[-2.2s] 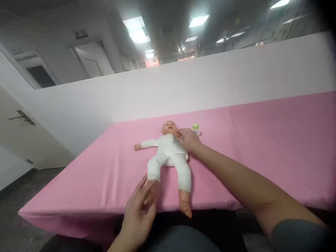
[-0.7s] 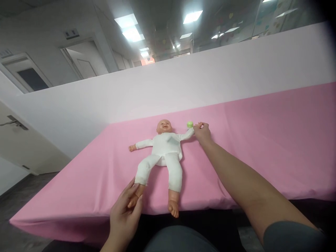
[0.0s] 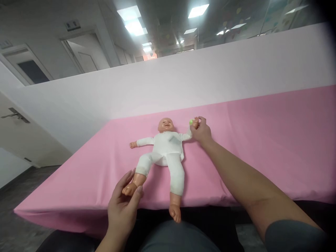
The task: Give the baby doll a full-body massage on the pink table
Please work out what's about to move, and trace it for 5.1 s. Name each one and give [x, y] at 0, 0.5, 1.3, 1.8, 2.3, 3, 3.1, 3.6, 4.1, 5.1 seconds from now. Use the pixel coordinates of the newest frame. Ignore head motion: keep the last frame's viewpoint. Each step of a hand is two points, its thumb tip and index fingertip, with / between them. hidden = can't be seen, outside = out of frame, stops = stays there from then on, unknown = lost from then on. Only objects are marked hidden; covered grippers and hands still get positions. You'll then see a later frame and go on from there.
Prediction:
left hand: [141, 186]/[130, 172] [157, 151]/[153, 145] [144, 185]/[139, 175] [143, 186]/[138, 175] [150, 157]/[146, 150] [155, 155]/[151, 149] [152, 159]/[148, 151] [141, 195]/[138, 183] [141, 184]/[137, 174] [155, 151]/[152, 147]
right hand: [191, 127]/[198, 118] [171, 142]/[169, 141] [197, 128]/[205, 122] [197, 127]/[204, 121] [171, 142]/[170, 140] [174, 139]/[171, 135] [179, 133]/[178, 126] [197, 130]/[204, 125] [197, 128]/[206, 124] [173, 141]/[169, 138]

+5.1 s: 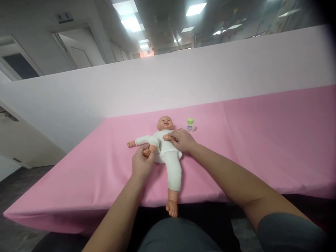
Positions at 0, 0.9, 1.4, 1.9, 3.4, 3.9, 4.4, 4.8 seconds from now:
left hand: [154, 150]/[150, 146] [146, 169]/[141, 162] [142, 183]/[138, 173] [156, 152]/[154, 149] [141, 185]/[135, 174] [151, 157]/[146, 148] [156, 149]/[153, 142] [153, 162]/[149, 152]
right hand: [171, 139]/[167, 137] [192, 130]/[198, 126] [190, 128]/[193, 118] [169, 139]/[164, 138] unknown

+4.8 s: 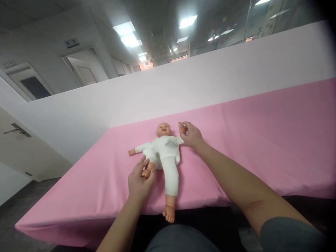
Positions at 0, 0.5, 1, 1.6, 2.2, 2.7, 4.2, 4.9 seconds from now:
left hand: [152, 169]/[149, 159] [142, 193]/[139, 182] [145, 179]/[141, 170] [156, 152]/[153, 147] [148, 174]/[145, 165] [144, 199]/[143, 186] [138, 155]/[137, 148] [158, 141]/[158, 138]
right hand: [182, 130]/[182, 123] [193, 134]/[199, 131] [186, 129]/[189, 121] [168, 145]/[167, 146] [194, 127]/[201, 122] [194, 133]/[199, 135] [176, 218]/[170, 189] [172, 170]/[166, 156]

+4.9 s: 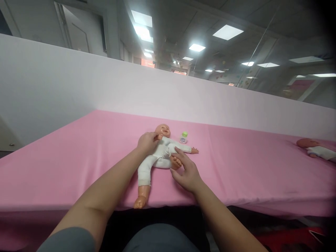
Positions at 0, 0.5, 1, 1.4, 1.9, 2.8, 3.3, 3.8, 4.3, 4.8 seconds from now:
right hand: [174, 169]/[172, 155] [169, 160]/[169, 149] [175, 204]/[169, 192] [174, 205]/[168, 193] [173, 195]/[171, 184] [171, 168]/[171, 159] [173, 201]/[169, 188] [173, 200]/[170, 188] [168, 166]/[167, 156] [169, 167]/[168, 157]

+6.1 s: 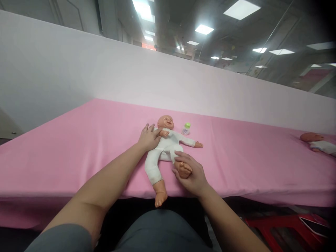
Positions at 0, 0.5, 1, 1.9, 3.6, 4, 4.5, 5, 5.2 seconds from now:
left hand: [160, 137]/[162, 128] [159, 135]/[159, 127] [144, 121]/[143, 125] [147, 124]/[146, 124] [141, 122]/[144, 126] [153, 128]/[152, 127] [159, 137]/[162, 126] [160, 140]/[164, 129] [162, 141]/[166, 131]
right hand: [175, 170]/[175, 159] [170, 152]/[168, 143] [173, 175]/[171, 164] [176, 187]/[174, 175] [176, 192]/[171, 179] [175, 183]/[174, 170] [168, 153]/[168, 142] [168, 154]/[168, 145] [167, 157]/[166, 149]

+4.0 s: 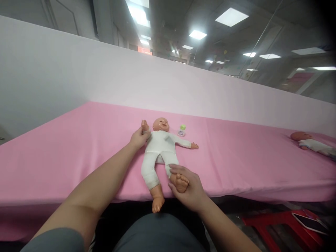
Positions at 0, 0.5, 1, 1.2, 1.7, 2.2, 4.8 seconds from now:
left hand: [149, 131]/[148, 130] [155, 140]/[158, 128] [156, 142]/[160, 131] [158, 144]/[162, 133] [158, 139]/[159, 129] [138, 124]/[139, 129] [129, 129]/[123, 125]
right hand: [171, 184]/[170, 172] [164, 155]/[163, 145] [163, 156]/[163, 147] [163, 159]/[162, 151] [164, 157]/[164, 149] [172, 189]/[171, 179] [179, 211]/[172, 184]

